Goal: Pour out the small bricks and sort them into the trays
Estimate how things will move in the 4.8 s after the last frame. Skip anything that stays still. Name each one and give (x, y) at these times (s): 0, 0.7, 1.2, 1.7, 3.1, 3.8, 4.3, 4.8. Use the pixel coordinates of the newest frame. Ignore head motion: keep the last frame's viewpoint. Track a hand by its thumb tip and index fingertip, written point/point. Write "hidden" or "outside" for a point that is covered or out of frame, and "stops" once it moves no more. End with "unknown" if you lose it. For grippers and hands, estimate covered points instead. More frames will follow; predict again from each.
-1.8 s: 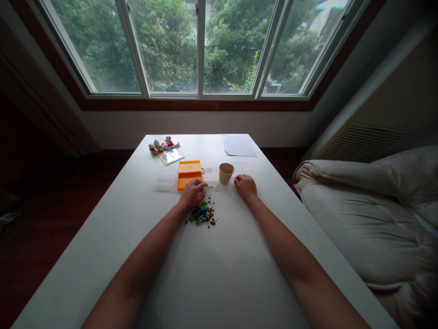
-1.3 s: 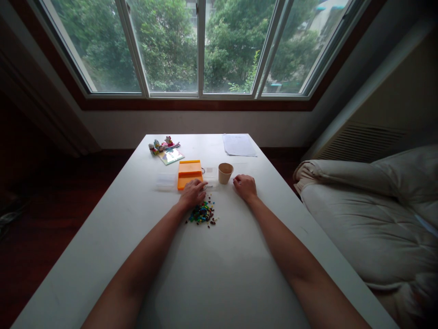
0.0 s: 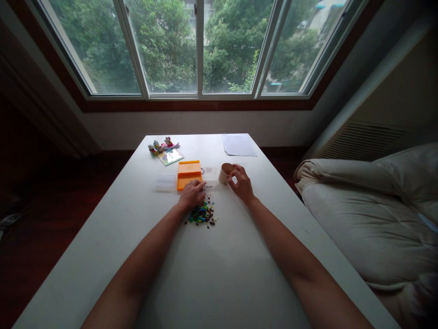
clear plastic hinged box: (164, 185) (164, 185) (164, 185) (164, 185) (161, 179) (171, 183) (175, 182) (162, 182)
left hand: (204, 194)/(207, 183) (203, 193)/(207, 183) (203, 194)/(208, 185) (202, 192)/(206, 183) (160, 180)/(154, 171) (168, 188)/(163, 174) (165, 184)/(170, 177) (152, 185)/(150, 170)
right hand: (231, 178)/(230, 177) (233, 176)/(233, 169) (236, 180)/(236, 182) (236, 179)/(235, 183) (176, 187)/(172, 182) (182, 174)/(178, 171) (185, 173)/(180, 169) (204, 189)/(200, 187)

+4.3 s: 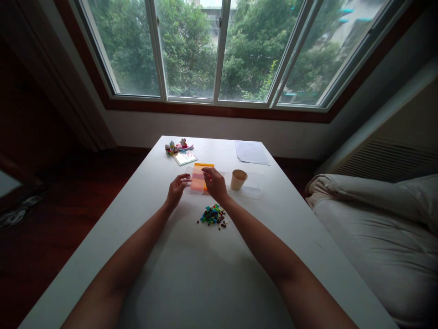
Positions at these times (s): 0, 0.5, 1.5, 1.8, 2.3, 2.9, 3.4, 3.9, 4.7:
clear plastic hinged box: (195, 182) (179, 180) stops
pile of small colorful bricks: (214, 216) (214, 216) (215, 214) (216, 215) (210, 211) (210, 208) (218, 208) (213, 205) (208, 204)
left hand: (186, 182)/(190, 176) (169, 182)/(169, 168) (210, 217)/(215, 201) (219, 230)/(219, 203) (210, 214)/(211, 200) (213, 215)/(216, 200) (218, 225)/(226, 208) (214, 211)/(219, 199) (204, 213)/(206, 198)
right hand: (206, 173)/(201, 170) (222, 191)/(218, 189) (226, 221)/(222, 202) (225, 227)/(219, 202) (215, 225)/(212, 205) (220, 210)/(213, 203) (226, 217)/(221, 203) (219, 213)/(216, 199) (226, 205)/(225, 206)

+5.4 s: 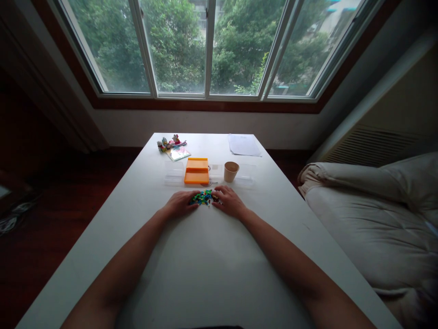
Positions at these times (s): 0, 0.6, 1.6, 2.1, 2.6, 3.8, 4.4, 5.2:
left hand: (197, 206)/(202, 194) (197, 199)/(200, 192) (197, 198)/(202, 195) (197, 200)/(204, 196) (190, 193)/(194, 191) stops
right hand: (214, 203)/(212, 194) (208, 210)/(205, 192) (215, 199)/(211, 193) (212, 204)/(207, 194) (223, 191)/(221, 192) (220, 195)/(215, 191) stops

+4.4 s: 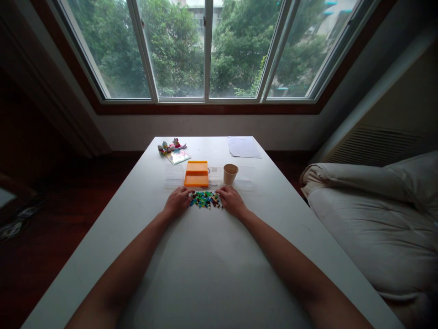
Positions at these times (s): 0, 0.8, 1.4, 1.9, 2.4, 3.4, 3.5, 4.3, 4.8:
left hand: (191, 197)/(195, 192) (190, 196)/(194, 192) (187, 194)/(189, 194) (194, 207)/(194, 194) stops
right hand: (219, 195)/(215, 192) (218, 196)/(216, 192) (223, 196)/(220, 194) (219, 212)/(219, 194) (217, 215)/(217, 194) unknown

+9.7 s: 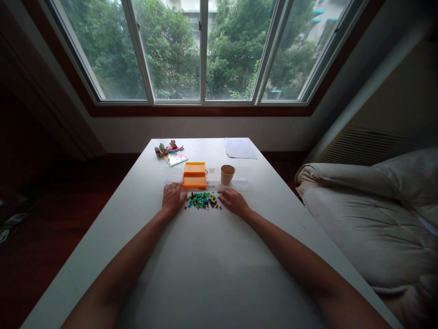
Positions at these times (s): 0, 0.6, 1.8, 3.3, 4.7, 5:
left hand: (187, 192)/(185, 183) (187, 193)/(186, 184) (190, 200)/(192, 198) (187, 195)/(189, 195) (181, 191)/(184, 185) (184, 193)/(187, 190)

